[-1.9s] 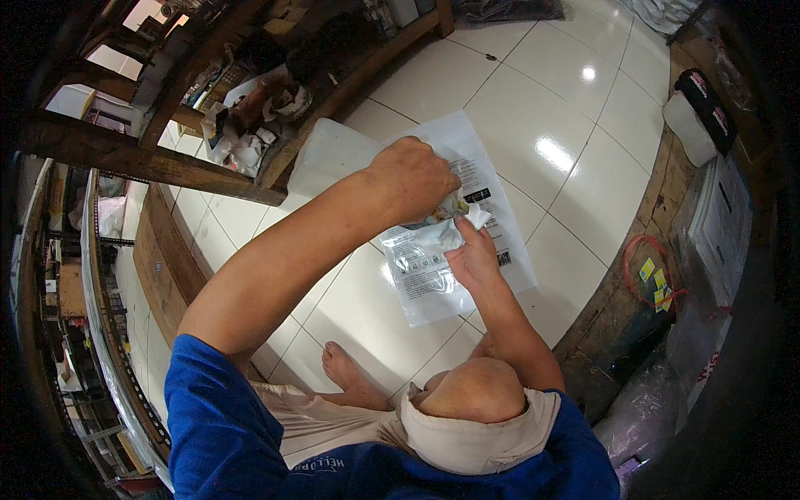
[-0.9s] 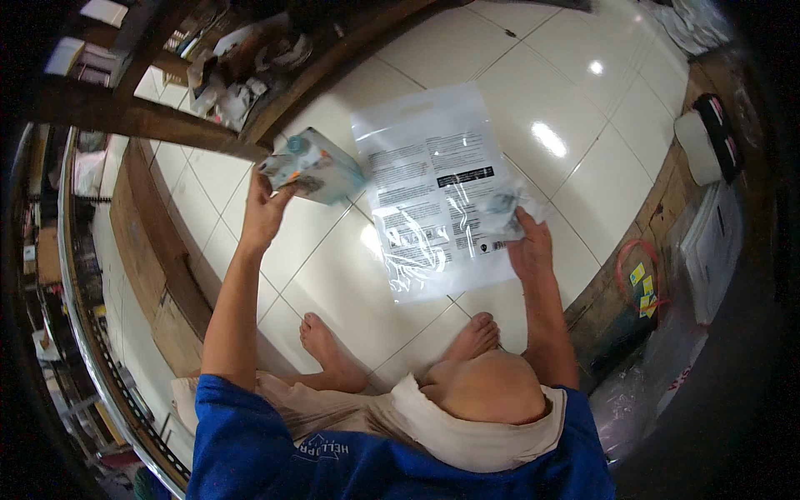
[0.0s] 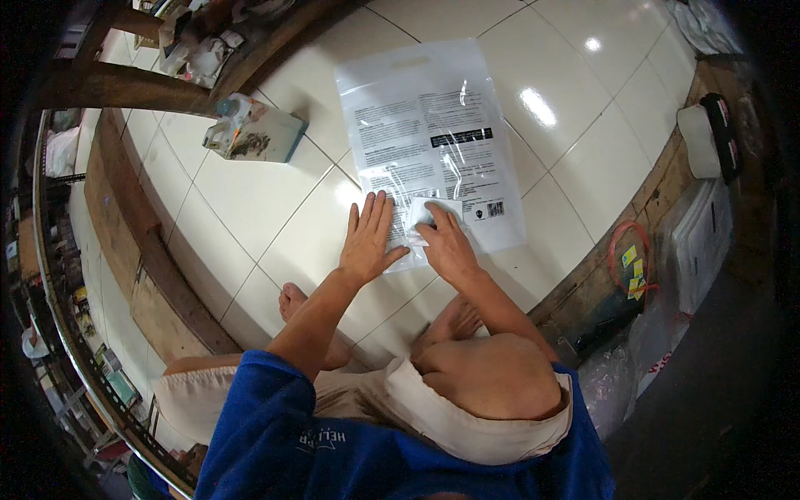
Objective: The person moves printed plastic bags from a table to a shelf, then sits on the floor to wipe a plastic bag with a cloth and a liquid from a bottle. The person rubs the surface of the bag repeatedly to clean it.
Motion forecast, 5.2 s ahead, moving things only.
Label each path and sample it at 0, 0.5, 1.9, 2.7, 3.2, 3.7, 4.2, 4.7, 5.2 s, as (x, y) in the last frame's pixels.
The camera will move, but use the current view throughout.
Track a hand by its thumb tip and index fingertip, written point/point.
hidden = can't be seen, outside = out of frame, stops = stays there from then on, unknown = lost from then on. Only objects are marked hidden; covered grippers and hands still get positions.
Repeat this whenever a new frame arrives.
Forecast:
small white cloth: (428, 215) (454, 201) (466, 200) (484, 194) (468, 194) (472, 191) (490, 195) (518, 162) (495, 161)
printed white plastic bag: (431, 152) (434, 155) (453, 146) (448, 145) (445, 145) (447, 143) (459, 143) (442, 142) (447, 142)
right hand: (432, 239)/(427, 227) (455, 213)/(457, 196) (461, 213)/(461, 198) (478, 201)/(494, 186) (461, 223)/(465, 202) (465, 211)/(471, 197) (476, 208)/(478, 197) (502, 178)/(500, 178) (487, 181)/(485, 175)

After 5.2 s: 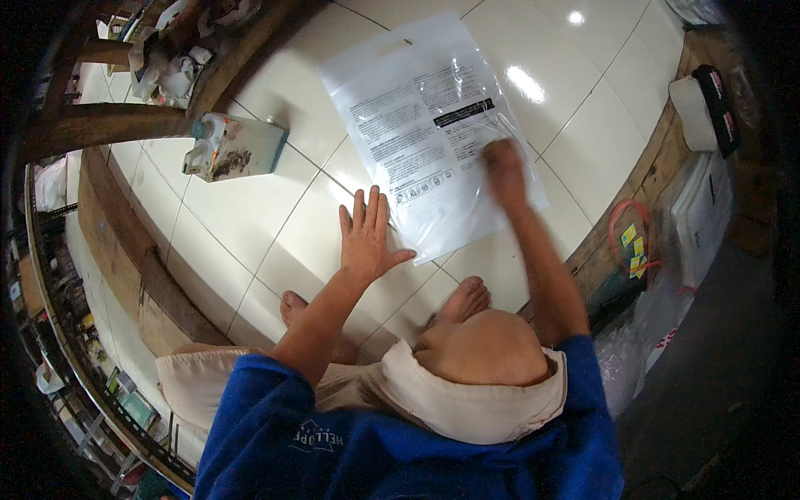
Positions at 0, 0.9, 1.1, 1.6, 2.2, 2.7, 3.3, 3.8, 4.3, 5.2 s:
small white cloth: (490, 147) (507, 145) (489, 195) (535, 166) (537, 205) (481, 197) (473, 126) (462, 74) stops
right hand: (482, 168)/(480, 163) (494, 173)/(493, 170) (484, 203)/(485, 197) (527, 183)/(528, 182) (537, 204)/(541, 198) (499, 224)/(490, 205) (484, 143)/(482, 140) (474, 92)/(473, 89) (484, 102)/(484, 99) (482, 89)/(481, 86)

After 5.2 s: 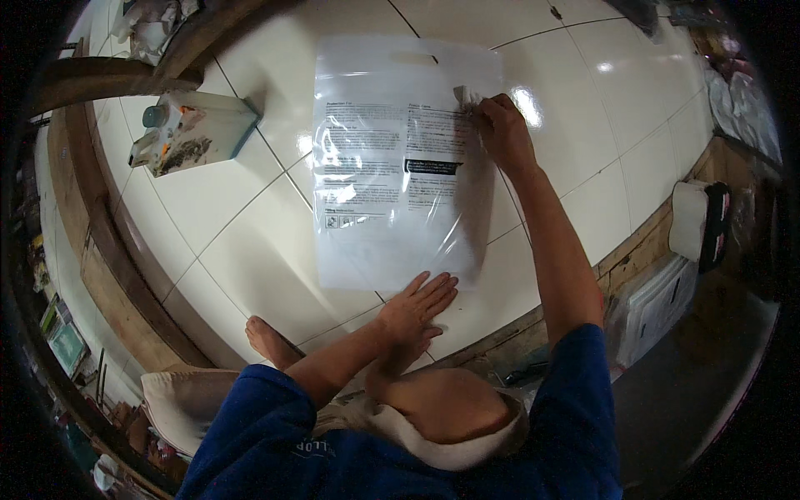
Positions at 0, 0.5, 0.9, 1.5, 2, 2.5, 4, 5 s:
small white cloth: (468, 104) (477, 101) (427, 180) (429, 174) (436, 169) (380, 219) (361, 250) (347, 251)
left hand: (446, 331)/(454, 292) (444, 328)/(455, 290) (444, 329)/(455, 289) (445, 333)/(454, 292) (419, 264)/(410, 234) (376, 241)/(376, 213) (333, 240)/(354, 239) (332, 239)/(342, 228)
right hand: (480, 126)/(480, 122) (481, 121)/(483, 119) (440, 207)/(438, 198) (438, 192)/(439, 189) (451, 168)/(447, 166) (392, 230)/(392, 213) (379, 249)/(373, 216) (354, 254)/(352, 238)

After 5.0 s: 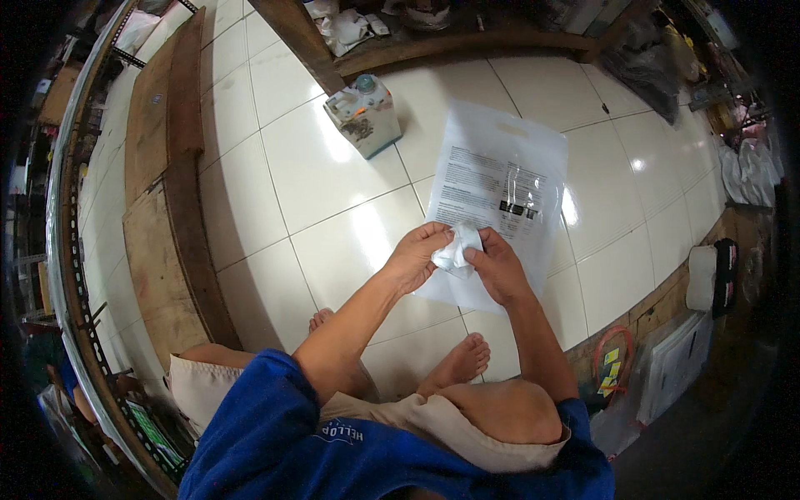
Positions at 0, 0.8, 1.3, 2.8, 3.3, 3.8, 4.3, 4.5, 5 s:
stained plastic jerry can with teal cap: (364, 117) (424, 148) (433, 181) (460, 155) (403, 149) (327, 149) stops
small white cloth: (458, 249) (511, 209) (501, 220) (492, 235) (536, 231) (533, 243) (506, 252) (523, 193) (531, 188)
left hand: (449, 236)/(456, 232) (402, 160)/(397, 116) (455, 207)/(484, 167) (497, 201)/(508, 192) (380, 164)/(377, 127) (323, 202)/(302, 190) (494, 333)/(499, 302) (495, 334)/(500, 302) (496, 335)/(506, 305)
right hand: (466, 250)/(464, 240) (512, 211)/(510, 198) (508, 217)/(506, 204) (507, 225)/(503, 210) (536, 236)/(542, 218) (536, 258)/(542, 239) (514, 262)/(507, 244) (530, 209)/(524, 194) (534, 204)/(530, 191)

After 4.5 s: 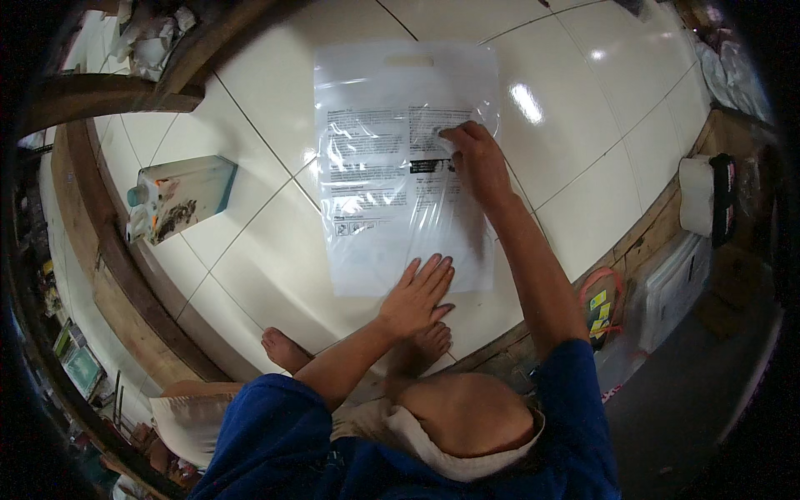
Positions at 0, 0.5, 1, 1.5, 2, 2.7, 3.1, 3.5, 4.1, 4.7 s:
small white cloth: (445, 135) (454, 126) (454, 130) (463, 125) (465, 120) (449, 192) (431, 133) (437, 107) (427, 169) (431, 160)
right hand: (458, 154)/(447, 136) (463, 145)/(455, 130) (464, 149)/(453, 133) (464, 138)/(467, 132) (471, 141)/(470, 129) (451, 203)/(445, 189) (443, 149)/(431, 135) (446, 129)/(438, 114) (443, 179)/(430, 166) (441, 148)/(430, 136)

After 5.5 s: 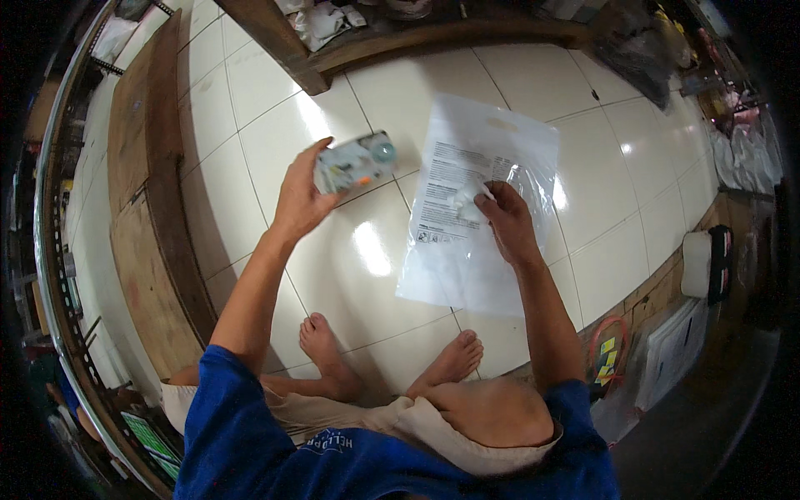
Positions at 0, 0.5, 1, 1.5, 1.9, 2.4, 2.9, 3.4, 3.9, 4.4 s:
stained plastic jerry can with teal cap: (354, 165) (385, 195) (407, 150) (410, 143) (416, 130) (417, 130) (405, 147) (323, 160) (306, 163) (306, 163)
small white cloth: (471, 204) (473, 207) (474, 222) (478, 222) (475, 222) (477, 221) (481, 217) (501, 222) (455, 242) (418, 245)
left hand: (347, 183)/(328, 140) (419, 212)/(432, 162) (459, 188)/(477, 174) (470, 187)/(480, 180) (479, 189)/(479, 186) (479, 188)/(481, 186) (453, 190)/(475, 162) (317, 173)/(303, 148) (411, 295)/(410, 264) (441, 329)/(437, 296)
right hand: (477, 199)/(477, 190) (483, 202)/(480, 191) (488, 209)/(479, 197) (492, 213)/(489, 196) (489, 212)/(486, 195) (491, 212)/(489, 194) (496, 209)/(493, 194) (511, 225)/(506, 209) (457, 249)/(450, 231) (427, 266)/(417, 252)

